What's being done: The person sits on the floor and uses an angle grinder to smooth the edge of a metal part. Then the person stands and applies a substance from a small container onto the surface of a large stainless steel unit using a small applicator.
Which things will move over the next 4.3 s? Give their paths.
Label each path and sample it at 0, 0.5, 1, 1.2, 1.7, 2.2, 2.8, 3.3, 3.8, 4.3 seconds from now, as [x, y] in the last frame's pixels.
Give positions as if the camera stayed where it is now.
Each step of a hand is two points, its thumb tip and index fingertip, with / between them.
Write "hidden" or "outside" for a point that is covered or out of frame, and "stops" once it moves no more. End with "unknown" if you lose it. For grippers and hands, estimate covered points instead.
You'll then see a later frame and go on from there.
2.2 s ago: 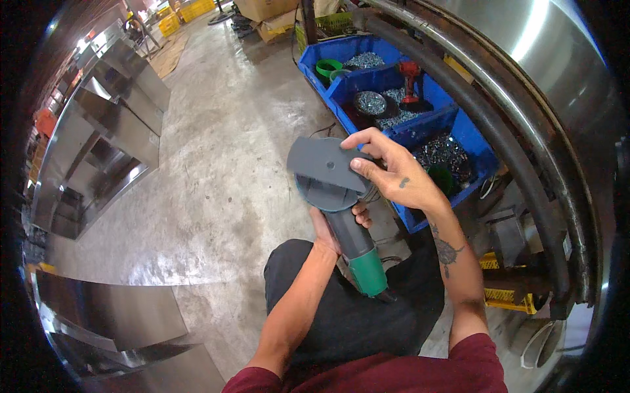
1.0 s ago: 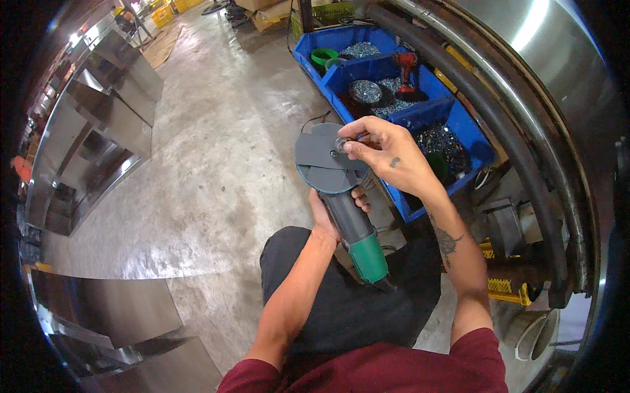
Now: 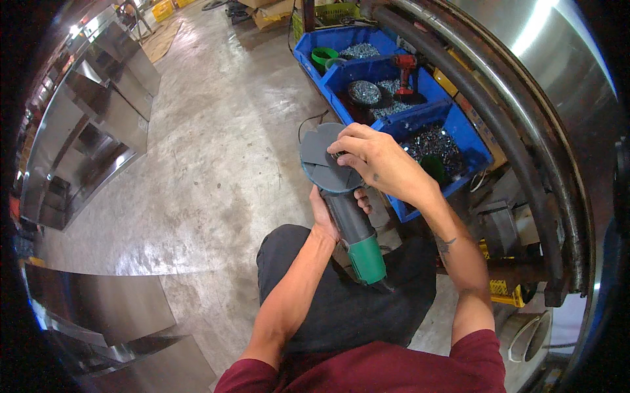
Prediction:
green and black angle grinder: [350, 218] [350, 217] [363, 203] [363, 203] [362, 203] [351, 213] [347, 204] [349, 203] [349, 203] [354, 208]
grey abrasive sheet: [328, 150] [329, 150] [352, 144] [352, 144] [350, 142] [339, 150] [362, 151] [369, 152] [371, 155] [382, 161]
small metal lock nut: [338, 156] [339, 157] hidden hidden hidden [347, 152] [366, 152] [375, 152] hidden hidden
left hand: [317, 175]/[354, 175] [321, 174]/[354, 174] [330, 164]/[368, 173] [334, 164]/[370, 174] [327, 167]/[366, 173] [317, 170]/[358, 177] [318, 162]/[353, 163] [320, 160]/[355, 165] [328, 160]/[357, 166] [335, 164]/[360, 169]
right hand: [344, 159]/[336, 150] [348, 149]/[347, 141] [359, 155]/[347, 147] [362, 145]/[356, 138] [358, 155]/[350, 144] [356, 156]/[350, 143] [373, 155]/[366, 145] [377, 152]/[375, 146] [376, 153]/[376, 146] [388, 159]/[385, 157]

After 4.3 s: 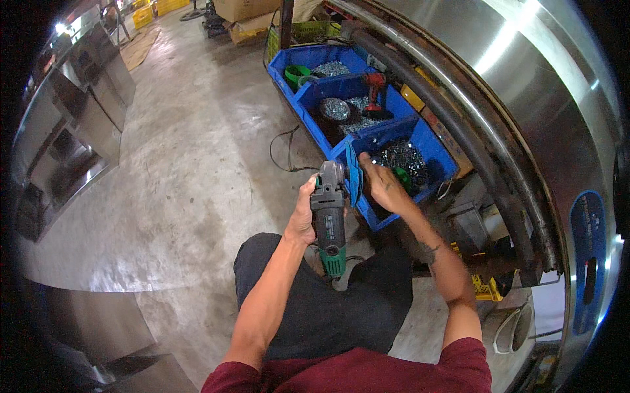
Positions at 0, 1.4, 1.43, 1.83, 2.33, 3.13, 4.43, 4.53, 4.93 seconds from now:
green and black angle grinder: [330, 216] [327, 230] [326, 230] [326, 224] [325, 230] [373, 234] [444, 208] [451, 201] [457, 197]
grey abrasive sheet: [354, 172] [348, 194] [348, 194] [350, 185] [346, 189] hidden hidden hidden hidden
left hand: [311, 175]/[334, 180] [307, 187]/[333, 187] [306, 187]/[330, 185] [309, 179]/[336, 180] [306, 182]/[333, 187] [345, 182]/[358, 205] [263, 210]/[278, 221] [248, 215]/[266, 226] [254, 213]/[268, 225]
right hand: [359, 171]/[356, 169] [352, 138]/[352, 174] [353, 140]/[351, 174] [365, 131]/[346, 154] [346, 135]/[338, 164] [350, 262]/[346, 260] [437, 202]/[437, 203] [440, 198]/[441, 199] [447, 195]/[449, 199]

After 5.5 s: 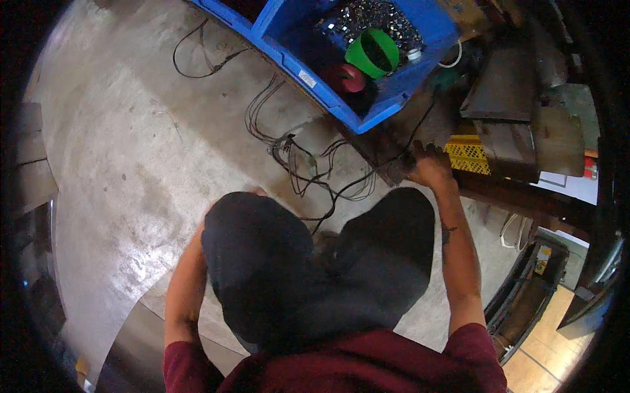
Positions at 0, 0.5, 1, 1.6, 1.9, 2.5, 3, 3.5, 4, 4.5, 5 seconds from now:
black power cord: [295, 159] [302, 140] [284, 116] [316, 121] [369, 158] [193, 7] hidden hidden hidden hidden hidden
small round container with red rim: [414, 173] [413, 174] [413, 171] [424, 169] [432, 167] [406, 177] hidden hidden hidden hidden hidden
left hand: [263, 212]/[257, 202] [317, 165]/[314, 154] [287, 106]/[290, 102] [316, 107]/[319, 101] [303, 91]/[306, 87] [277, 175]/[279, 131] unknown
right hand: [404, 164]/[417, 145] [408, 176]/[412, 159] [410, 176]/[413, 160] [425, 168]/[428, 151] [424, 178]/[427, 161] [363, 193]/[365, 154] unknown

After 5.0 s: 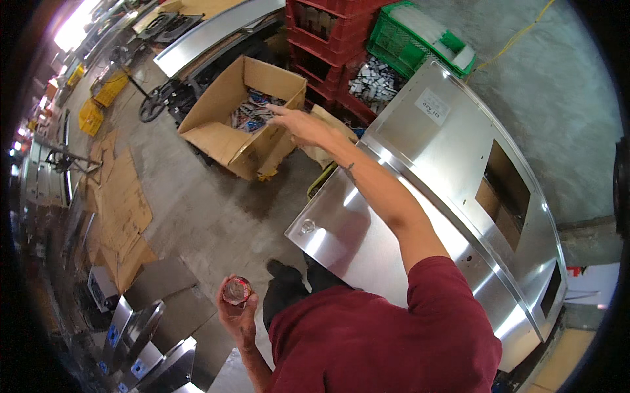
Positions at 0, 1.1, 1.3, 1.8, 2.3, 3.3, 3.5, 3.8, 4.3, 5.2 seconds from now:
small round container with red rim: [235, 292] [237, 161] [248, 162] [259, 166] [266, 167] [250, 178] stops
thin applicator stick: hidden [247, 152] [257, 154] [269, 161] [313, 147] [379, 128] [378, 128] [378, 129] [378, 128] [377, 120]
left hand: [254, 296]/[227, 279] [239, 175]/[237, 147] [249, 177]/[248, 145] [257, 183]/[257, 149] [266, 180]/[265, 150] [253, 190]/[248, 165] stops
right hand: [292, 130]/[277, 118] [267, 151]/[271, 145] [260, 162]/[267, 150] [273, 164]/[277, 160] [305, 156]/[309, 153] [378, 119]/[384, 119] [378, 119]/[384, 119] [377, 120]/[383, 119] [377, 120]/[383, 120] [380, 111]/[384, 112]

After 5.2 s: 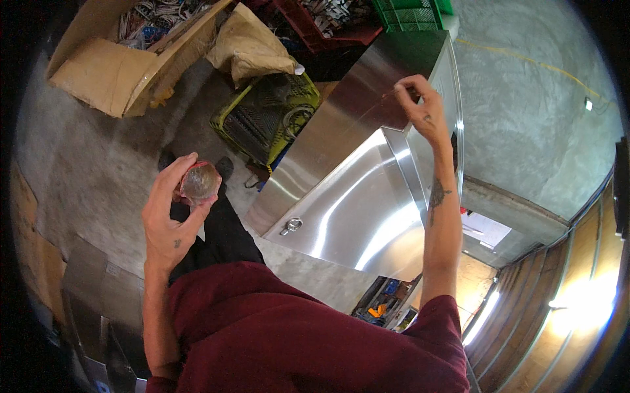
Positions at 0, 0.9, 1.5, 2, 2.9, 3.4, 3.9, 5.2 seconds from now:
small round container with red rim: [200, 183] [223, 181] [235, 194] [236, 195] [241, 201] [281, 218] [296, 222] [288, 221]
thin applicator stick: [390, 92] [377, 141] [378, 136] [378, 136] [382, 177] [402, 188] stops
left hand: [207, 201]/[191, 157] [230, 205]/[225, 151] [242, 217]/[237, 162] [243, 219]/[239, 164] [246, 223]/[247, 173] [282, 237]/[287, 190] [293, 239]/[303, 197] [286, 240]/[296, 196]
right hand: [402, 87]/[402, 86] [376, 151]/[375, 151] [374, 142]/[375, 145] [378, 143]/[374, 145] [380, 185]/[379, 185] [402, 194]/[399, 195] stops

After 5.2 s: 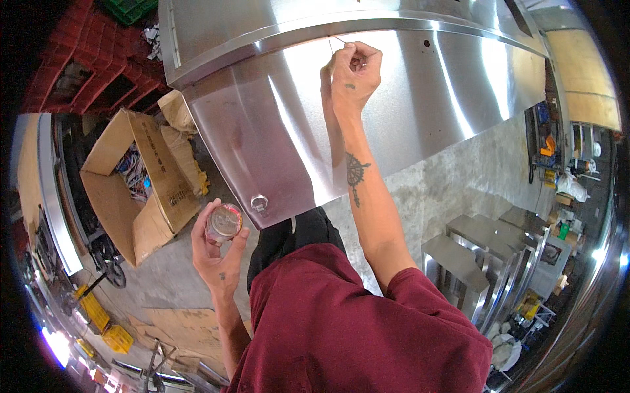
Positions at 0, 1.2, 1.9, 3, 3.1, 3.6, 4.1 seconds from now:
small round container with red rim: [224, 222] [320, 169] [323, 170] [340, 141] [349, 137] [406, 122] [416, 124]
thin applicator stick: [339, 39] [418, 37] [418, 41] [457, 65] [463, 57] [467, 41] [466, 40]
left hand: [244, 232]/[208, 205] [341, 179]/[302, 147] [344, 179]/[305, 147] [358, 155]/[327, 117] [366, 150]/[336, 113] [418, 133]/[393, 102] [427, 133]/[403, 105]
right hand: [345, 48]/[350, 50] [421, 43]/[423, 44] [421, 45]/[423, 46] [461, 69]/[460, 72] [468, 63]/[466, 66] [470, 45]/[470, 48] [469, 44]/[468, 47]

